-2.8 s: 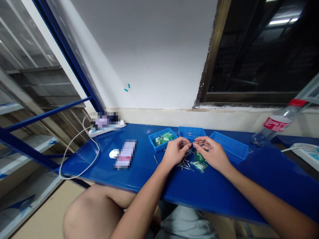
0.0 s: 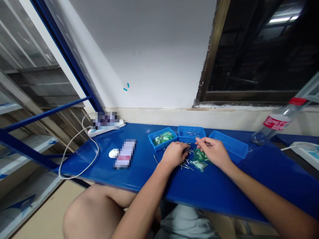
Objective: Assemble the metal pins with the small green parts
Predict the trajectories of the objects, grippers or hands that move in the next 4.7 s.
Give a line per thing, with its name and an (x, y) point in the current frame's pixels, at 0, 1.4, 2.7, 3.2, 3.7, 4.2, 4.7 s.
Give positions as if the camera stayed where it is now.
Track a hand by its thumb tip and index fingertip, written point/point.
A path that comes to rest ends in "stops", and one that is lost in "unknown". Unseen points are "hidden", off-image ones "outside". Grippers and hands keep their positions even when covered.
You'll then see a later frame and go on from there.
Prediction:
left hand: (187, 152)/(192, 148) (193, 144)/(195, 142) (193, 143)/(191, 135) (192, 146)/(193, 141) (192, 152)/(191, 146) (191, 144)/(187, 135) (196, 145)/(197, 142)
right hand: (196, 140)/(196, 145) (193, 147)/(195, 141) (196, 146)/(193, 137) (194, 147)/(192, 145) (195, 148)/(195, 150) (194, 145)/(193, 147) (195, 146)/(192, 147)

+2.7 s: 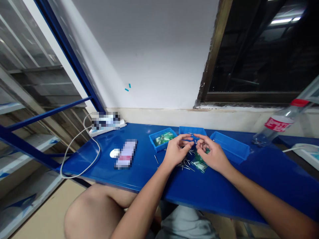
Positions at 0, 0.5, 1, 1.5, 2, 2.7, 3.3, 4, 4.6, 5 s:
left hand: (193, 144)/(192, 136) (193, 147)/(194, 142) (192, 153)/(192, 147) (191, 144)/(188, 136) (197, 145)/(198, 143) (191, 147)/(189, 139) (191, 146)/(188, 138) (192, 152)/(193, 148) (188, 150)/(192, 148) (192, 146)/(192, 142)
right hand: (197, 147)/(193, 137) (195, 148)/(193, 145) (196, 149)/(196, 150) (195, 146)/(194, 148) (196, 147)/(193, 148) (195, 146)/(190, 142) (196, 143)/(196, 145) (196, 142)/(197, 144) (196, 143)/(198, 149) (193, 147)/(193, 145)

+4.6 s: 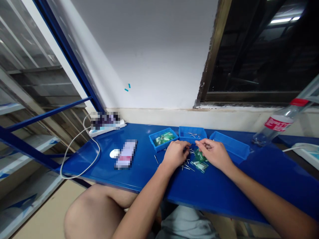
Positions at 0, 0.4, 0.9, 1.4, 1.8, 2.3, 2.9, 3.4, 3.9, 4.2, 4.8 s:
small metal pin: hidden (192, 144) (194, 144) (192, 145) (192, 143) (192, 143) (193, 143) (194, 135) hidden hidden hidden
small green plastic packet: hidden hidden hidden hidden hidden hidden hidden hidden (198, 157) (195, 148) (193, 142)
left hand: (188, 150)/(192, 148) (192, 146)/(192, 142) (196, 144)/(192, 140) (193, 144)/(190, 137) (192, 140)/(193, 139) (192, 145)/(188, 133) (192, 144)/(185, 127) (197, 151)/(196, 144) (196, 159)/(198, 158) (194, 148)/(194, 150) (194, 144)/(195, 140)
right hand: (197, 143)/(198, 149) (194, 147)/(194, 145) (192, 148)/(195, 142) (194, 146)/(193, 147) (195, 145)/(195, 145) (195, 146)/(190, 142) (195, 144)/(193, 146) (197, 141)/(196, 143) (197, 142)/(197, 146) (197, 142)/(196, 145) (197, 143)/(197, 142)

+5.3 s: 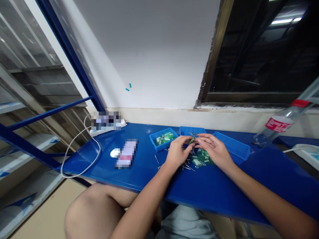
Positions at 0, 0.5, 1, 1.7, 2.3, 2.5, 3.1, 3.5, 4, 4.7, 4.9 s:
small green plastic packet: (193, 141) (196, 140) (192, 139) (198, 139) (195, 140) (195, 142) (194, 142) (170, 136) hidden hidden hidden
left hand: (193, 145)/(195, 139) (194, 143)/(191, 133) (191, 142)/(193, 139) (198, 145)/(195, 141) (194, 144)/(192, 134) (191, 143)/(193, 140) (200, 148)/(199, 141) (170, 135)/(174, 129) (171, 136)/(171, 134) (191, 145)/(195, 141) (190, 143)/(192, 136)
right hand: (200, 141)/(198, 137) (196, 144)/(197, 141) (195, 145)/(197, 139) (198, 144)/(200, 141) (196, 145)/(196, 142) (197, 145)/(197, 141) (201, 144)/(194, 144) (199, 144)/(195, 142) (188, 163)/(184, 155) (193, 151)/(190, 150) (194, 146)/(194, 141)

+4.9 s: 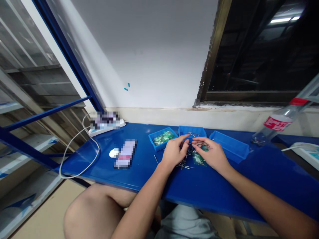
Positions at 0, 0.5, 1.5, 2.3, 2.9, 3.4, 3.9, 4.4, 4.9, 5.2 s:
left hand: (189, 142)/(191, 135) (190, 144)/(192, 138) (190, 146)/(190, 131) (193, 142)/(189, 131) (193, 142)/(191, 132) (191, 154)/(193, 149) (190, 146)/(193, 143) (195, 142)/(193, 140) (197, 144)/(194, 144) (195, 146)/(192, 139)
right hand: (194, 146)/(193, 140) (193, 146)/(194, 142) (194, 146)/(193, 145) (193, 146)/(192, 147) (196, 142)/(194, 145) (197, 139)/(196, 147) (196, 142)/(195, 146) (193, 145)/(196, 143) (193, 147)/(195, 140) (195, 143)/(195, 142)

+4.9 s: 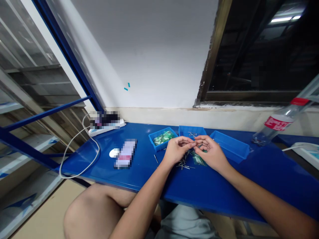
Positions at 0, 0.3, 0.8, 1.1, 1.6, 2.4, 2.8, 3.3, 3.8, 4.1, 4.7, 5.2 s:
small green plastic packet: hidden hidden hidden hidden hidden hidden hidden (202, 152) (196, 140) (194, 141) (197, 139) (193, 138)
left hand: (197, 144)/(194, 143) (195, 146)/(192, 139) (194, 142)/(190, 137) (196, 145)/(193, 139) (192, 149)/(191, 134) (186, 138)/(182, 128) (185, 139)/(183, 131) (187, 142)/(188, 134) (193, 145)/(193, 136) (195, 146)/(194, 136) (194, 145)/(196, 142) (191, 140)/(191, 138)
right hand: (193, 147)/(195, 140) (195, 143)/(195, 142) (194, 146)/(192, 135) (195, 146)/(193, 145) (194, 146)/(193, 147) (195, 141)/(194, 143) (197, 148)/(196, 145) (199, 151)/(195, 149) (202, 141)/(199, 139) (196, 143)/(197, 138) (196, 143)/(199, 136) (199, 141)/(198, 134)

